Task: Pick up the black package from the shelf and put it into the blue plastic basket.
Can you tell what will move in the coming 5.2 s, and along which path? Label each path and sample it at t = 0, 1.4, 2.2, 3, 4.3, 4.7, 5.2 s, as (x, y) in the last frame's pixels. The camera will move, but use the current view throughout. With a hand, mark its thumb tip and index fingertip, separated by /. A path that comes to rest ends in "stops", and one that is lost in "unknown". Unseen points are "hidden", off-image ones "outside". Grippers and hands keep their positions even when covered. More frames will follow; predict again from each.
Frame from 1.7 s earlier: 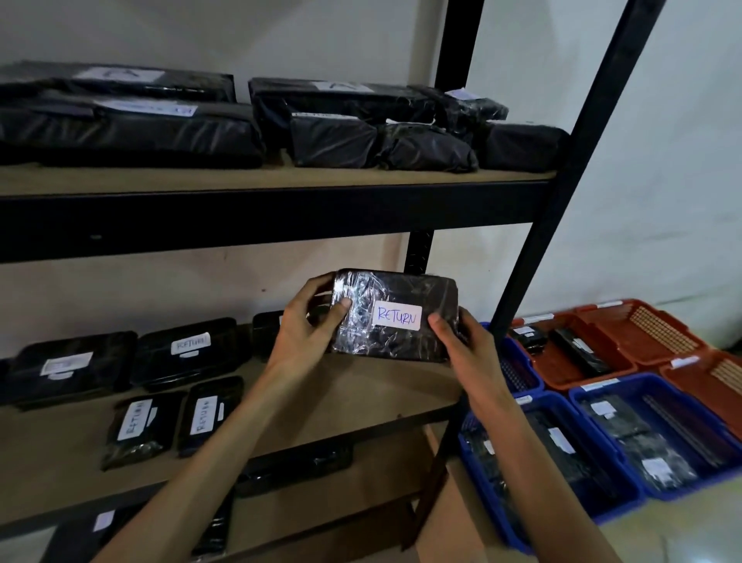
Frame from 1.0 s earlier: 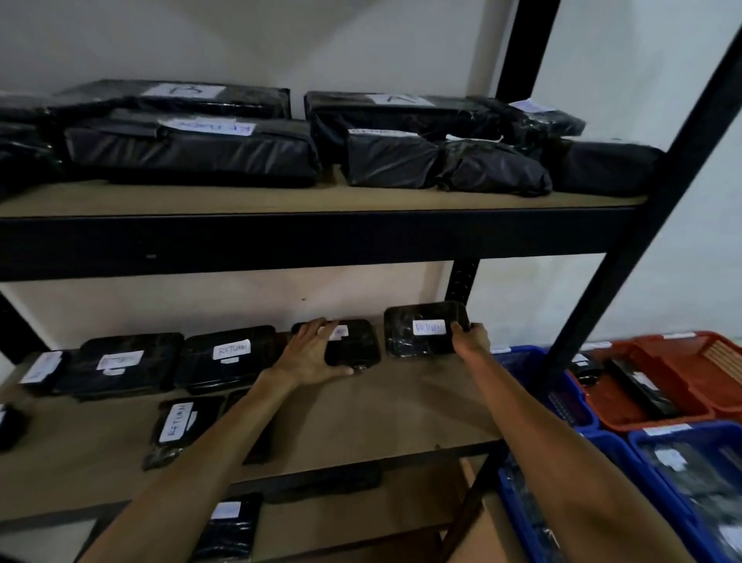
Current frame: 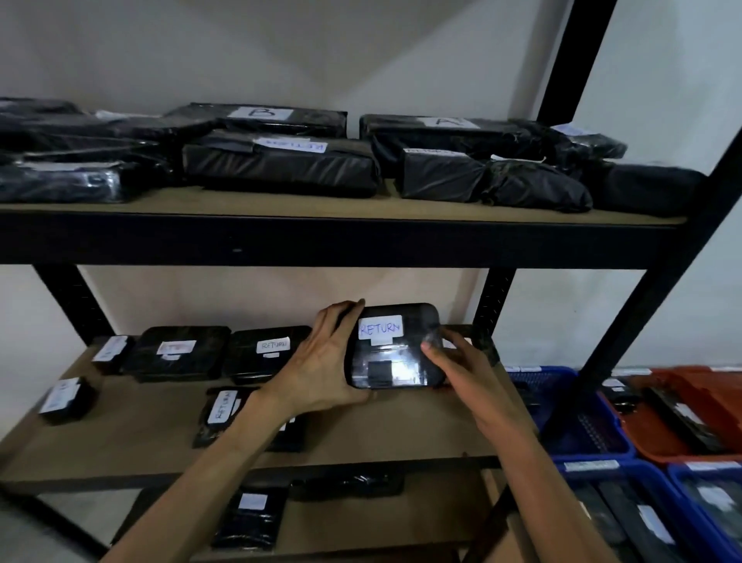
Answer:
black box package with RETURN label: (393, 346) outside outside outside hidden hidden hidden
left hand: (381, 399)/(362, 299) (673, 487)/(669, 476) outside outside (601, 503)/(561, 462) (424, 540)/(387, 494) (250, 424)/(231, 393)
right hand: (423, 340)/(430, 326) outside outside outside (653, 470)/(626, 450) (454, 449)/(446, 428) (300, 341)/(315, 353)

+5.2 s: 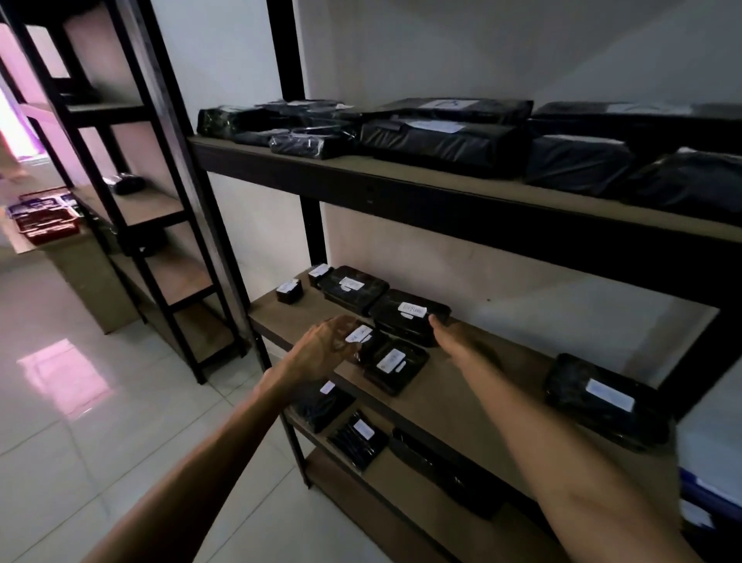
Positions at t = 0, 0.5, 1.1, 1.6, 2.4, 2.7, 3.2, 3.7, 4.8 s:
black box package with RETURN label: (410, 316) (403, 305) (415, 293) (410, 296) (569, 502) outside hidden hidden hidden
left hand: (357, 343)/(356, 318) (367, 312)/(370, 300) (399, 288)/(403, 274) (396, 289)/(404, 274) (508, 410)/(513, 408) outside outside unknown
right hand: (431, 313)/(447, 335) (423, 316)/(428, 328) (438, 300)/(467, 304) (438, 296)/(456, 302) (620, 523)/(641, 545) outside unknown

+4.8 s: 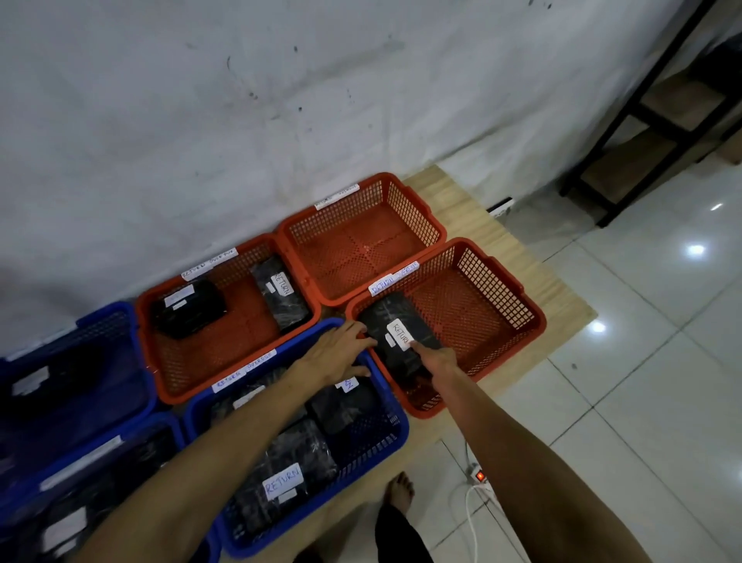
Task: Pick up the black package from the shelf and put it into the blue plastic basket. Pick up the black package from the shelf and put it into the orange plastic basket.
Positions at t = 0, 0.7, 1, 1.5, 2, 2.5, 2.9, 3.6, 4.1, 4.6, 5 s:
left hand: (369, 371)/(375, 336) (312, 363)/(304, 326) (71, 484)/(51, 430) unknown
right hand: (410, 347)/(425, 357) (357, 325)/(369, 319) (127, 431)/(134, 402) unknown

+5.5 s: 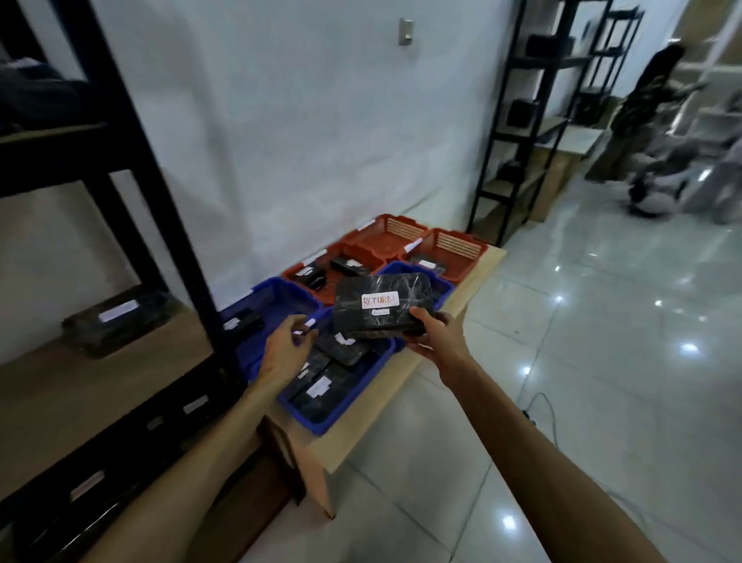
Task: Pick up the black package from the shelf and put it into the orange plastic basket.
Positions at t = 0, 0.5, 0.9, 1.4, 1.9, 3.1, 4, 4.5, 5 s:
black box package with RETURN label: (425, 266) (425, 266) (425, 266) (430, 266) (423, 271) (435, 251) stops
black box package with RETURN label: (384, 304) (437, 249) (457, 221) (461, 215) (461, 217) (470, 228) (462, 245) (463, 246) (465, 240)
left hand: (315, 333)/(307, 322) (386, 268)/(380, 261) (415, 247)/(412, 242) (440, 248)/(426, 245) (450, 261)/(423, 249) (442, 258)/(433, 241) (462, 263)/(446, 257) (456, 269)/(446, 254) (434, 240)/(422, 229)
right hand: (411, 308)/(420, 311) (457, 249)/(463, 260) (473, 219)/(480, 226) (473, 214)/(477, 221) (473, 216)/(477, 223) (482, 226)/(487, 232) (471, 245)/(474, 238) (466, 263)/(463, 246) (441, 226)/(440, 222)

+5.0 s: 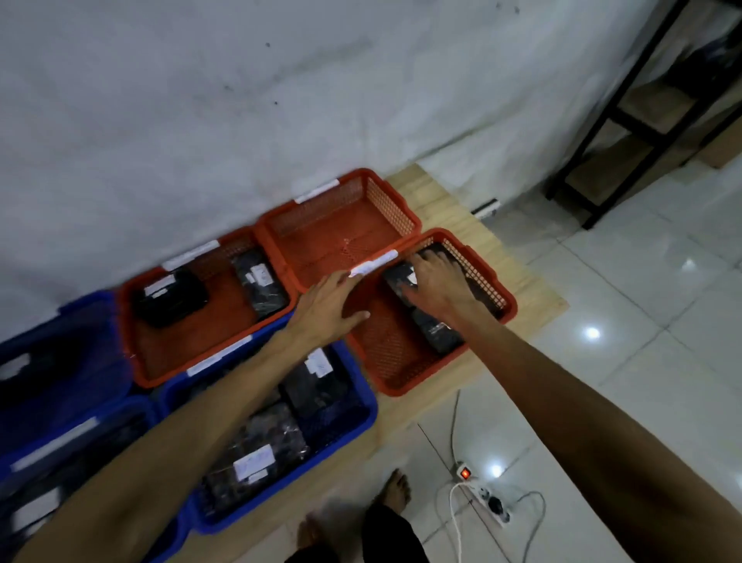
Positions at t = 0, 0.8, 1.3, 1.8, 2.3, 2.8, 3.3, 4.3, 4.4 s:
left hand: (368, 314)/(360, 275) outside unknown
right hand: (400, 283)/(413, 261) outside unknown

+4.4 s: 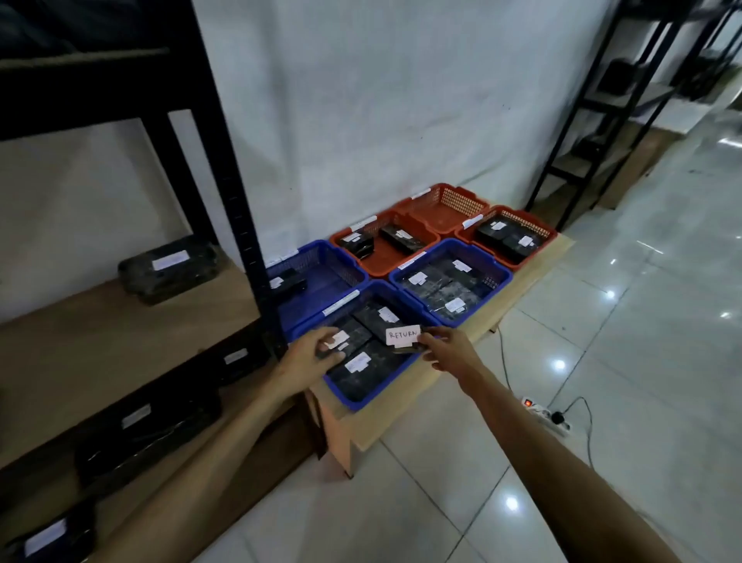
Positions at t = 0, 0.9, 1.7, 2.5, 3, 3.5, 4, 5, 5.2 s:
left hand: (342, 358)/(338, 334) (392, 344)/(385, 325) (390, 349)/(383, 329) (367, 326)/(356, 316) (160, 395)/(140, 379) outside outside outside outside
right hand: (420, 338)/(418, 336) (430, 330)/(423, 327) (422, 328)/(413, 323) (376, 287)/(380, 285) (222, 322)/(221, 323) outside outside outside outside

